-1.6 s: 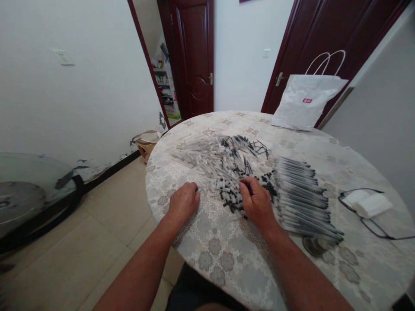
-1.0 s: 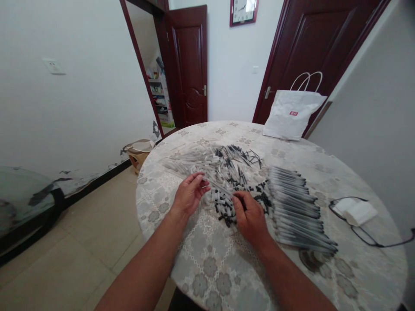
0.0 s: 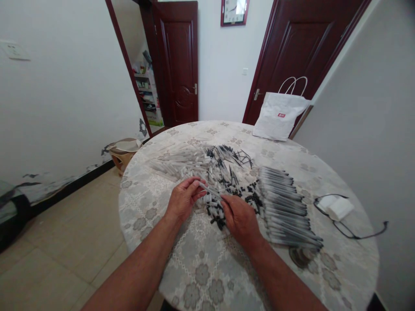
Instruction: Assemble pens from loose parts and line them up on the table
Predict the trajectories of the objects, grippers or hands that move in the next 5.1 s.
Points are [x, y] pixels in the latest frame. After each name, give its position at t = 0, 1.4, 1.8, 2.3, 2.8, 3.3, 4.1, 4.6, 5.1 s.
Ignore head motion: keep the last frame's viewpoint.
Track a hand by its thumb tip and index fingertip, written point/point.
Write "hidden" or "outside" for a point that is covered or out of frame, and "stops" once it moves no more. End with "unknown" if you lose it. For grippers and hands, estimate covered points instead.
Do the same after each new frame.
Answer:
gray translucent pen: [215, 194] [287, 210] [285, 218] hidden hidden hidden hidden hidden hidden
translucent pen barrel: hidden hidden hidden hidden hidden hidden [202, 196] [208, 187] [191, 181]
black ink refill: hidden hidden hidden hidden hidden [234, 196] [241, 184] [220, 189] [220, 184]
left hand: [199, 182]/[199, 180] [208, 191]/[206, 189] [204, 191]/[204, 188] [200, 191]/[202, 189] [203, 195]/[204, 194] [204, 195]/[205, 194] [207, 195]/[210, 193] [210, 193]/[213, 190] [186, 176]/[188, 180]
right hand: [224, 204]/[219, 198] [297, 216]/[291, 215] [303, 225]/[292, 223] [298, 220]/[287, 217] [233, 197]/[234, 197] [233, 201]/[236, 200] [244, 184]/[244, 188] [220, 192]/[219, 196] [231, 188]/[228, 188]

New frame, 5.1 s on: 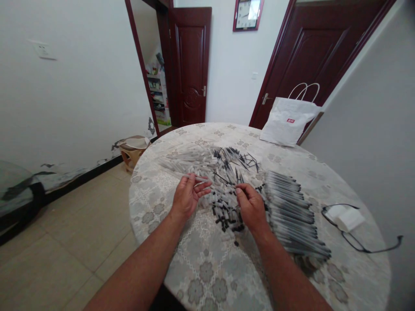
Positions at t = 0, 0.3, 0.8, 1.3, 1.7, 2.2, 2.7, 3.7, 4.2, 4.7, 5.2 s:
translucent pen barrel: [200, 180] [199, 179] [199, 179] [211, 186] [215, 190] [208, 185] [211, 185] stops
black ink refill: [227, 184] [224, 185] [223, 185] [222, 191] hidden hidden hidden hidden hidden hidden hidden
small black pen tip: hidden hidden hidden hidden hidden [216, 212] [223, 192] stops
left hand: [195, 174]/[196, 178] [192, 174]/[193, 177] [196, 174]/[196, 177] [206, 180]/[206, 182] [210, 184]/[210, 187] [204, 179]/[203, 183] [209, 183]/[206, 182] [213, 188]/[211, 186] stops
right hand: [238, 189]/[235, 189] [240, 191]/[235, 193] [239, 191]/[234, 191] [228, 198]/[223, 194] [224, 201]/[226, 203] [219, 219]/[217, 220] [224, 195]/[226, 193] [226, 192]/[225, 196] [226, 196]/[226, 195] [227, 196]/[227, 193] [229, 194]/[227, 196]

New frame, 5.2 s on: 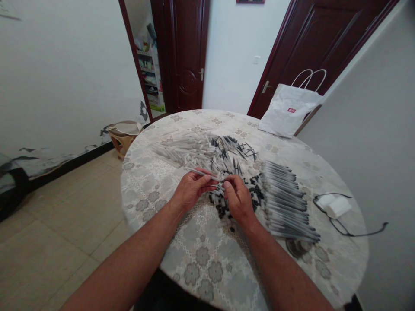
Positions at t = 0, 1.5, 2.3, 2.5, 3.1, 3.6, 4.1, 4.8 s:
translucent pen barrel: [208, 176] [238, 176] [231, 175] [214, 177] [211, 180] [210, 181] [215, 181] [286, 211]
clear pen cap: hidden [218, 190] [201, 166] [195, 168] [198, 172] [199, 173] hidden hidden
left hand: [212, 177]/[210, 175] [220, 194]/[222, 189] [199, 169]/[200, 164] [194, 167]/[193, 166] [196, 168]/[194, 168] [198, 168]/[195, 169] [213, 175]/[211, 173] [210, 174]/[211, 180]
right hand: [227, 183]/[225, 184] [241, 177]/[237, 175] [237, 180]/[232, 178] [228, 185]/[224, 184] [220, 189]/[217, 185] [219, 189]/[215, 189] [218, 190]/[218, 188] [298, 218]/[293, 218]

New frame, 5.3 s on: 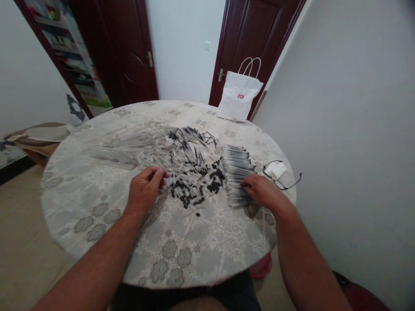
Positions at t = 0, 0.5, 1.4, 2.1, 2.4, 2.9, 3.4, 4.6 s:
translucent pen barrel: hidden hidden hidden hidden [159, 175] [170, 175] [164, 170] [164, 170]
black ink refill: hidden hidden hidden [195, 174] [199, 174] [184, 177] [189, 169] [193, 166]
left hand: [165, 171]/[167, 176] [162, 171]/[165, 176] [146, 167]/[149, 169] [152, 169]/[155, 171] [160, 171]/[162, 174] [164, 170]/[166, 173] [153, 166]/[157, 169] [152, 167]/[157, 168]
right hand: [247, 188]/[242, 187] [247, 186]/[241, 187] [200, 177]/[199, 178] [198, 180]/[198, 180] [202, 176]/[201, 174] [183, 180]/[180, 181] [198, 164]/[209, 154] [196, 166]/[206, 157]

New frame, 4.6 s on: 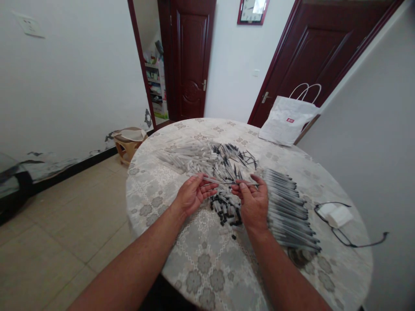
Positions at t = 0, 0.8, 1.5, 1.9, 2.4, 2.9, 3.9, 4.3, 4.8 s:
translucent pen barrel: [212, 180] [216, 188] [209, 180] [211, 182] [212, 185] [212, 185] [211, 183] [214, 185] [214, 185]
small black pen tip: hidden hidden [223, 219] [220, 218] [223, 189] [221, 191] [226, 190] stops
left hand: [203, 175]/[206, 177] [210, 181]/[214, 184] [204, 176]/[206, 178] [208, 179]/[206, 180] [210, 181]/[209, 180] [210, 182]/[210, 180] [213, 184]/[213, 183] stops
right hand: [242, 183]/[252, 177] [224, 195]/[220, 186] [228, 222]/[225, 222] [224, 222]/[222, 221] [226, 191]/[226, 187] [224, 193]/[225, 189] [227, 193]/[228, 190] [230, 192]/[227, 199] [230, 192]/[227, 201]

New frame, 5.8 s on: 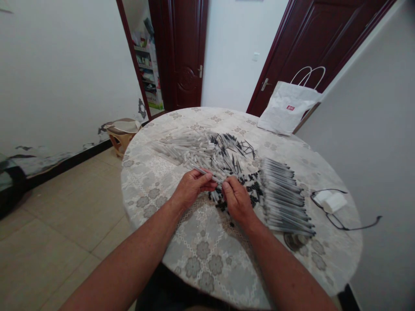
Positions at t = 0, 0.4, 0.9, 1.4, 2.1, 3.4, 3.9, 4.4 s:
translucent pen barrel: [211, 177] [213, 180] [235, 175] [235, 177] [227, 172] [213, 175] [215, 176] [218, 174]
clear pen cap: hidden hidden hidden [196, 185] [192, 170] [200, 166] [204, 168] [206, 167]
left hand: [212, 175]/[211, 175] [212, 174]/[211, 178] [187, 189]/[191, 181] [196, 192]/[199, 186] [193, 172]/[192, 168] [198, 162]/[198, 162] [201, 162]/[201, 162] [211, 168]/[211, 170]
right hand: [225, 184]/[224, 192] [223, 186]/[220, 186] [235, 180]/[233, 176] [236, 180]/[233, 177] [238, 180]/[234, 174] [223, 185]/[217, 180] [223, 182]/[222, 184] [229, 177]/[224, 181]

